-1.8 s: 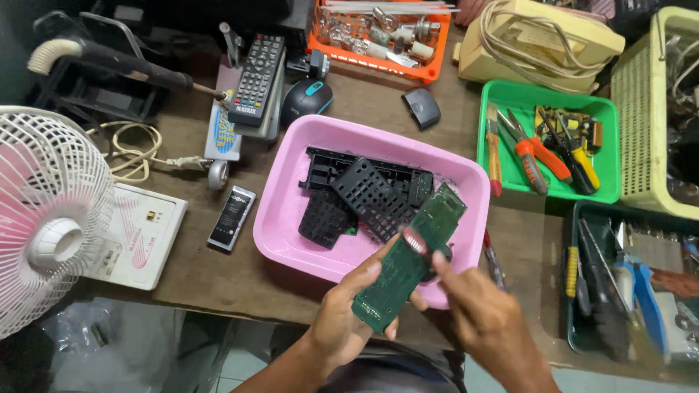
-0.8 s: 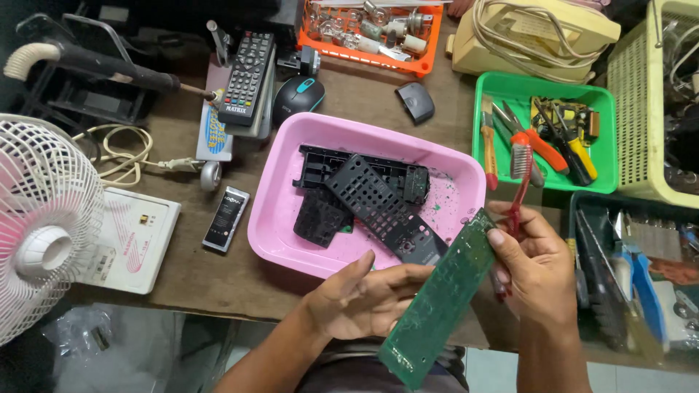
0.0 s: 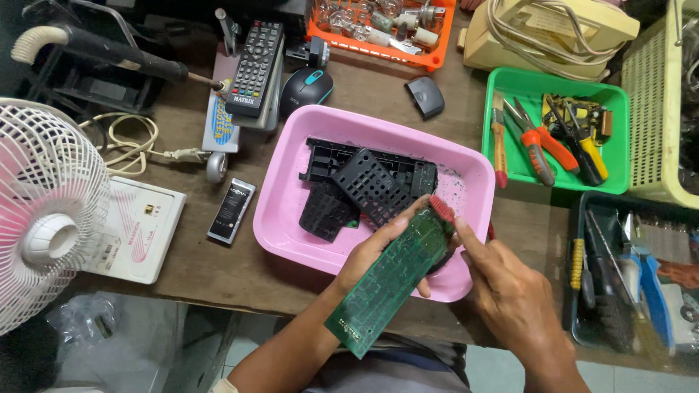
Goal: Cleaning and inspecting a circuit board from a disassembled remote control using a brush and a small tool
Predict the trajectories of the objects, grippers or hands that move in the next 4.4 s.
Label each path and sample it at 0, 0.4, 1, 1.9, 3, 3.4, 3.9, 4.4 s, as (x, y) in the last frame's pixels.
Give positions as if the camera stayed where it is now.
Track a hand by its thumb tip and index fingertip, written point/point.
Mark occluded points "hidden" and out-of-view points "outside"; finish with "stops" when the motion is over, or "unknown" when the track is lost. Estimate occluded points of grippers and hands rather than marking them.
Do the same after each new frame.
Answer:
red toothbrush: (469, 238) (447, 254) (456, 236) (433, 282) (442, 295) (445, 272) (439, 253) (451, 231)
left hand: (406, 224)/(433, 197) (402, 221)/(420, 192) (403, 227)/(417, 192) (396, 212)/(432, 208) (397, 210)/(431, 205) (394, 208)/(429, 200) (394, 201)/(428, 195) (400, 204)/(428, 208)
right hand: (467, 269)/(461, 222) (458, 272)/(440, 239) (456, 255)/(447, 220) (447, 295)/(421, 268) (452, 306)/(431, 280) (457, 289)/(436, 258) (455, 277)/(428, 241) (454, 248)/(444, 212)

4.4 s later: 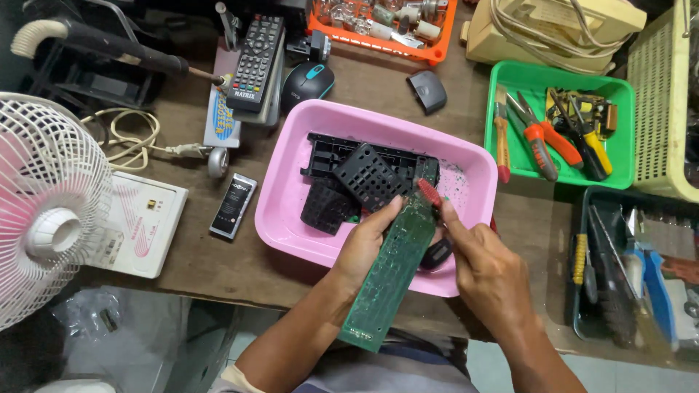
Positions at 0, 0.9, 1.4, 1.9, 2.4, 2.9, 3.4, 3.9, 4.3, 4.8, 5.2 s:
green circuit board: (390, 270) (414, 237) (399, 219) (392, 205) (379, 195) (385, 207) (401, 230) (390, 234) (389, 252) (389, 258) (395, 262)
red toothbrush: (453, 226) (481, 216) (437, 236) (431, 283) (429, 287) (435, 291) (439, 252) (432, 232) (437, 220) (447, 215) (471, 192)
left hand: (401, 198)/(430, 202) (396, 214)/(450, 213) (379, 184)/(433, 203) (369, 167)/(425, 186) (345, 164)/(407, 171) (353, 172)/(413, 172) (369, 195)/(439, 199) (362, 193)/(421, 200) (373, 199)/(415, 191) (371, 208)/(425, 204) (385, 212)/(435, 220)
right hand: (456, 243)/(446, 206) (463, 236)/(468, 197) (442, 259)/(430, 223) (442, 299)/(417, 269) (427, 305)/(420, 271) (442, 312)/(425, 277) (451, 273)/(426, 238) (447, 259)/(418, 218) (445, 241)/(422, 211) (462, 241)/(437, 196) (470, 216)/(461, 171)

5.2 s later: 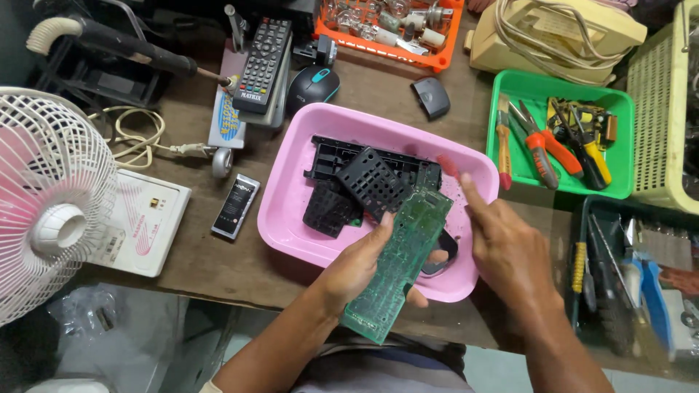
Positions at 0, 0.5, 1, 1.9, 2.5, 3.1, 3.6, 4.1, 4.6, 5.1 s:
green circuit board: (398, 265) (390, 262) (393, 259) (398, 256) (398, 257) (397, 256) (397, 262) (432, 244) (414, 218) (385, 228)
red toothbrush: (473, 198) (453, 229) (492, 211) (442, 238) (448, 238) (487, 222) (475, 224) (524, 188) (523, 289) (469, 284)
left hand: (388, 216)/(438, 225) (382, 217)/(428, 214) (381, 213)/(425, 206) (379, 208)/(417, 229) (380, 209)/(435, 197) (389, 214)/(433, 197) (398, 220)/(435, 203) (396, 235)/(433, 218) (355, 189)/(392, 186) (352, 170)/(417, 183)
right hand: (472, 222)/(464, 178) (460, 258)/(445, 214) (489, 230)/(490, 192) (458, 263)/(431, 224) (451, 256)/(439, 222) (473, 241)/(477, 204) (469, 244)/(463, 209) (498, 210)/(503, 202) (477, 271)/(493, 267) (463, 285)/(454, 269)

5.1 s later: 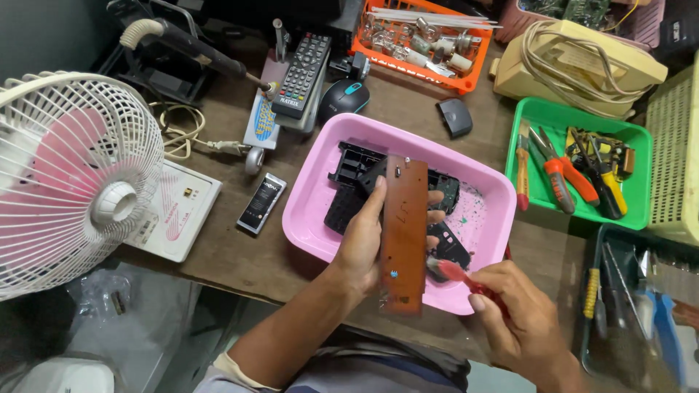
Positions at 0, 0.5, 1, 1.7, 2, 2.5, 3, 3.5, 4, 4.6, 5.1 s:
green circuit board: (404, 236) (403, 231) (432, 182) (440, 155) (441, 150) (441, 151) (445, 151) (446, 153) (446, 153) (448, 150) (413, 167)
red toothbrush: (486, 293) (514, 211) (544, 249) hidden hidden hidden (554, 262) stops
left hand: (378, 178)/(439, 196) (392, 177)/(437, 197) (421, 124)/(413, 134) (461, 204)/(444, 171) (450, 189)/(441, 174) (454, 198)/(443, 180) (443, 178)/(447, 179) (435, 183)/(444, 183) (443, 189)/(448, 182) (435, 185)/(446, 178) (399, 149)/(457, 139)
right hand: (477, 297)/(469, 281) (512, 229)/(516, 212) (542, 261)/(549, 250) (503, 206)/(487, 201) (490, 208)/(471, 206) (489, 213)/(474, 211) (485, 216)/(470, 213) (479, 219)/(463, 222) (469, 223)/(460, 224) (469, 222)/(460, 227) (466, 236)/(447, 236)

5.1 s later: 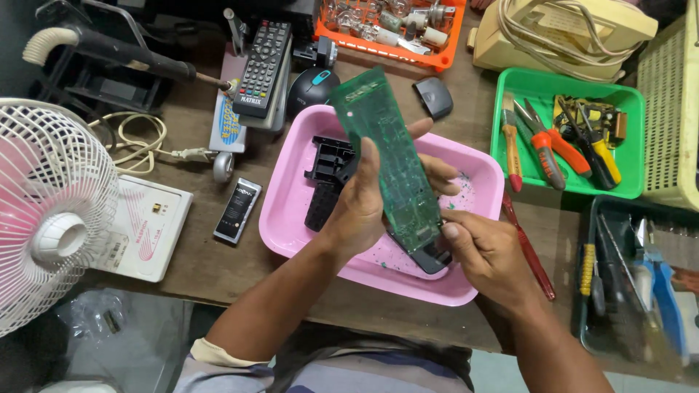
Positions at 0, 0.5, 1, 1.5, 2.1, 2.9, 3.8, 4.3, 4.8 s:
green circuit board: (388, 159) (364, 146) (367, 149) (372, 158) (380, 166) (386, 170) stops
small red screwdriver: (507, 273) (507, 273) (498, 244) (509, 238) (420, 216) (417, 220) (412, 224) (412, 224) (408, 230)
left hand: (364, 145)/(431, 124) (320, 123)/(405, 119) (326, 122)/(401, 138) (333, 124)/(405, 146) (349, 127)/(411, 156) (358, 131)/(417, 160) (359, 132)/(418, 162) stops
right hand: (451, 226)/(433, 227) (505, 247)/(513, 244) (506, 254)/(514, 253) (515, 248)/(522, 230) (443, 222)/(426, 211) (438, 226)/(420, 214) (430, 231)/(413, 221) (430, 234)/(413, 222) (427, 238)/(406, 227)

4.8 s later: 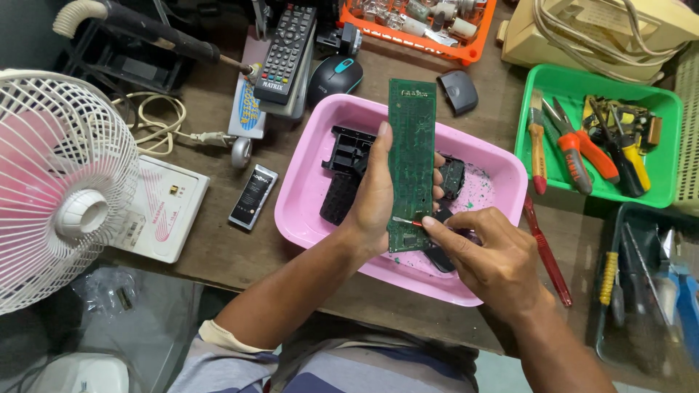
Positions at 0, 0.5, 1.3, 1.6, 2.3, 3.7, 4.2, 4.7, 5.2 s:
green circuit board: (412, 165) (412, 165) (416, 167) (419, 167) (424, 176) (429, 180) (429, 180) (458, 212) (517, 182)
small red screwdriver: (437, 227) (438, 227) (442, 225) (439, 230) (442, 227) (451, 224) (444, 231) (517, 185) (593, 177)
left hand: (386, 126)/(442, 162) (386, 125)/(442, 162) (397, 129)/(447, 165) (402, 129)/(450, 166) (411, 131)/(458, 175) (418, 137)/(461, 183) (416, 135)/(460, 183) (457, 166)/(486, 217) (453, 189)/(442, 210)
right hand: (446, 236)/(425, 223) (446, 234)/(424, 223) (451, 233)/(427, 222) (449, 238)/(426, 229) (450, 236)/(428, 225) (454, 231)/(442, 220) (449, 235)/(429, 229) (495, 196)/(492, 203) (558, 175)/(560, 181)

